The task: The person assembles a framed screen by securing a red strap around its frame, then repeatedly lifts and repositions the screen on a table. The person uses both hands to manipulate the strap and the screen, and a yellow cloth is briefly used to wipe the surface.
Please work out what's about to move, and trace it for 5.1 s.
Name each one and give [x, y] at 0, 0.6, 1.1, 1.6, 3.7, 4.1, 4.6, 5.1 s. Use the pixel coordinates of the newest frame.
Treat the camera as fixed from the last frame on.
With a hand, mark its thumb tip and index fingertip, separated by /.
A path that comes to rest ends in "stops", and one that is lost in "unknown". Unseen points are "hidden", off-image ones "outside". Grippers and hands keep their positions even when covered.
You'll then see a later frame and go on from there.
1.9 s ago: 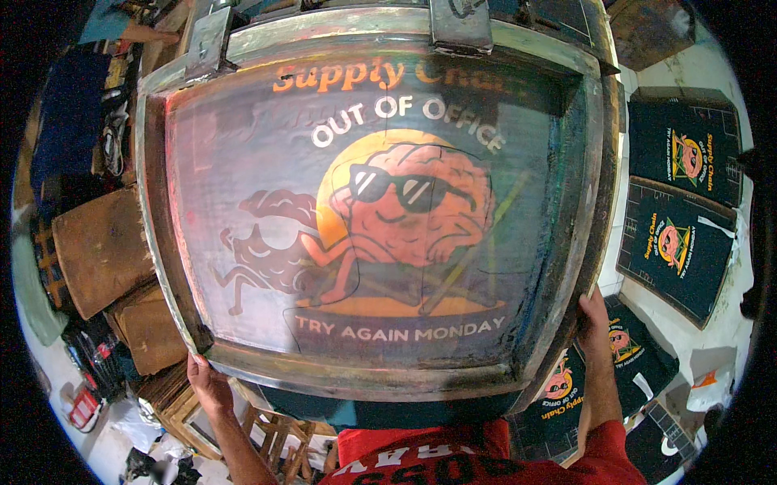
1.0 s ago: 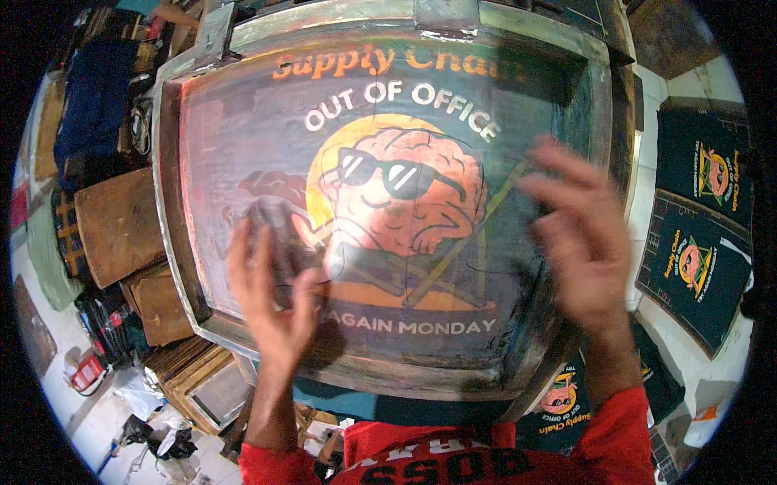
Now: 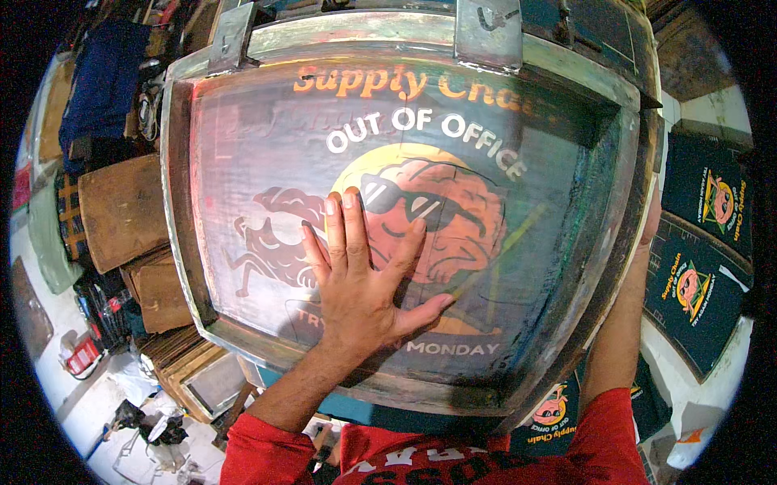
metal-framed printing screen: [391, 224] [391, 224] [386, 222] [369, 210] hidden [349, 261] [381, 219] [381, 222]
board with dark teal printed T-shirt: [410, 255] [409, 255] [410, 249] [410, 249] [428, 220] [405, 302] [412, 263] [412, 263]
left hand: [442, 295]/[421, 221] [442, 295]/[421, 221] [443, 288]/[380, 204] [211, 351]/[188, 324] [262, 335]/[242, 324] [243, 359]/[221, 349] [289, 384]/[260, 378] unknown
right hand: [650, 170]/[627, 151] [649, 172]/[628, 152] [660, 235]/[654, 213] [417, 403]/[413, 392] unknown

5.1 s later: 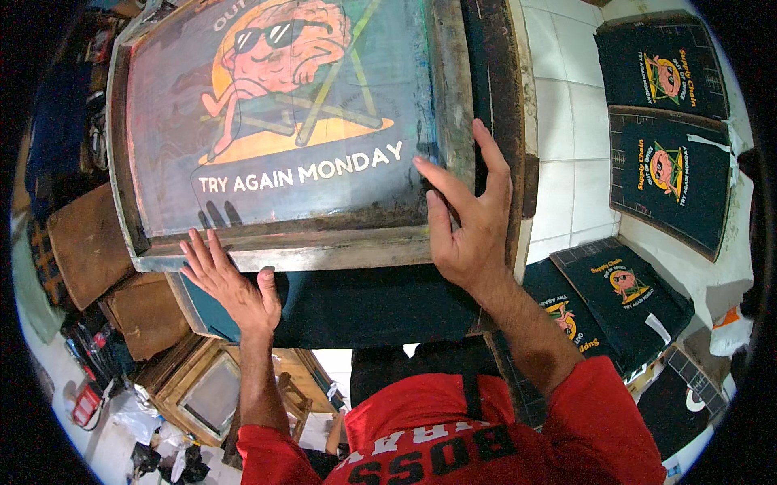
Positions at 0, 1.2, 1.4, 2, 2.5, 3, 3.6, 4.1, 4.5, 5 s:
right hand: [439, 198]/[427, 164] [507, 211]/[505, 197] [507, 211]/[505, 199] [507, 209]/[503, 199] [507, 208]/[504, 198] [525, 195]/[512, 195] [543, 131]/[534, 135] [554, 141]/[547, 142] stops

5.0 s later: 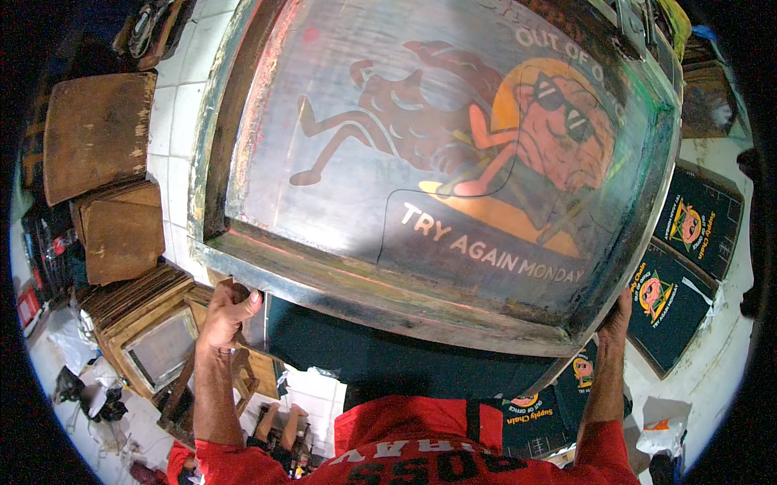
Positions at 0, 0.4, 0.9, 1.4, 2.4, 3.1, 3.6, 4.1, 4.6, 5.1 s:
metal-framed printing screen: [444, 148] [444, 148] [444, 148] [444, 148] [455, 143] [461, 150] [455, 149] [451, 142] [457, 139] [451, 136]
board with dark teal printed T-shirt: [477, 204] [476, 203] [474, 199] [466, 194] [459, 184] [464, 191] [483, 189] stops
left hand: [259, 294]/[250, 273] [256, 292]/[249, 272] [256, 289]/[247, 282] [264, 305]/[209, 272] [498, 339]/[506, 287] [539, 352]/[548, 285] [535, 349]/[567, 285] [536, 353]/[567, 293] [388, 336]/[366, 289] [393, 318]/[383, 277]
right hand: [620, 282]/[614, 269] [621, 278]/[613, 272] [623, 278]/[613, 270] [623, 273]/[612, 270] [620, 268]/[608, 259] [620, 267]/[606, 254] [617, 278]/[653, 258] [596, 259]/[628, 222] [596, 266]/[616, 232] [580, 287]/[607, 258]

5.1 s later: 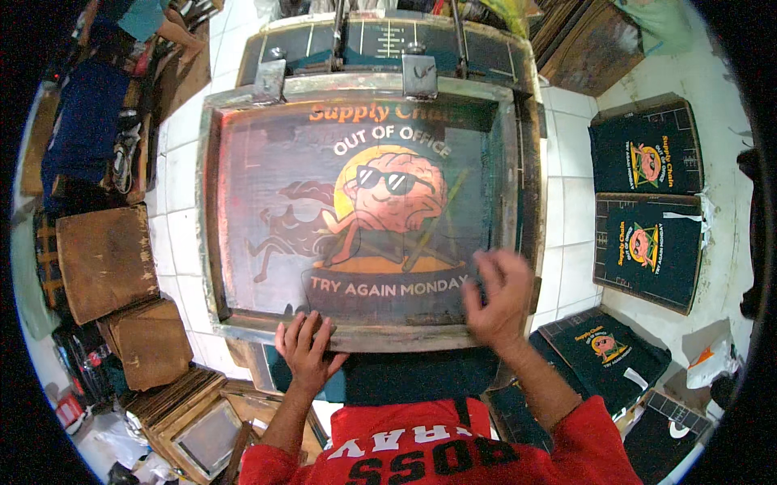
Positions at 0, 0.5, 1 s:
metal-framed printing screen: [362, 212] [354, 207] [340, 147]
board with dark teal printed T-shirt: [388, 230] [381, 218] [391, 215]
left hand: [348, 348]/[328, 322] [262, 352]/[240, 345] [272, 351]/[252, 347]
right hand: [471, 287]/[478, 258] [429, 349]/[425, 330] unknown

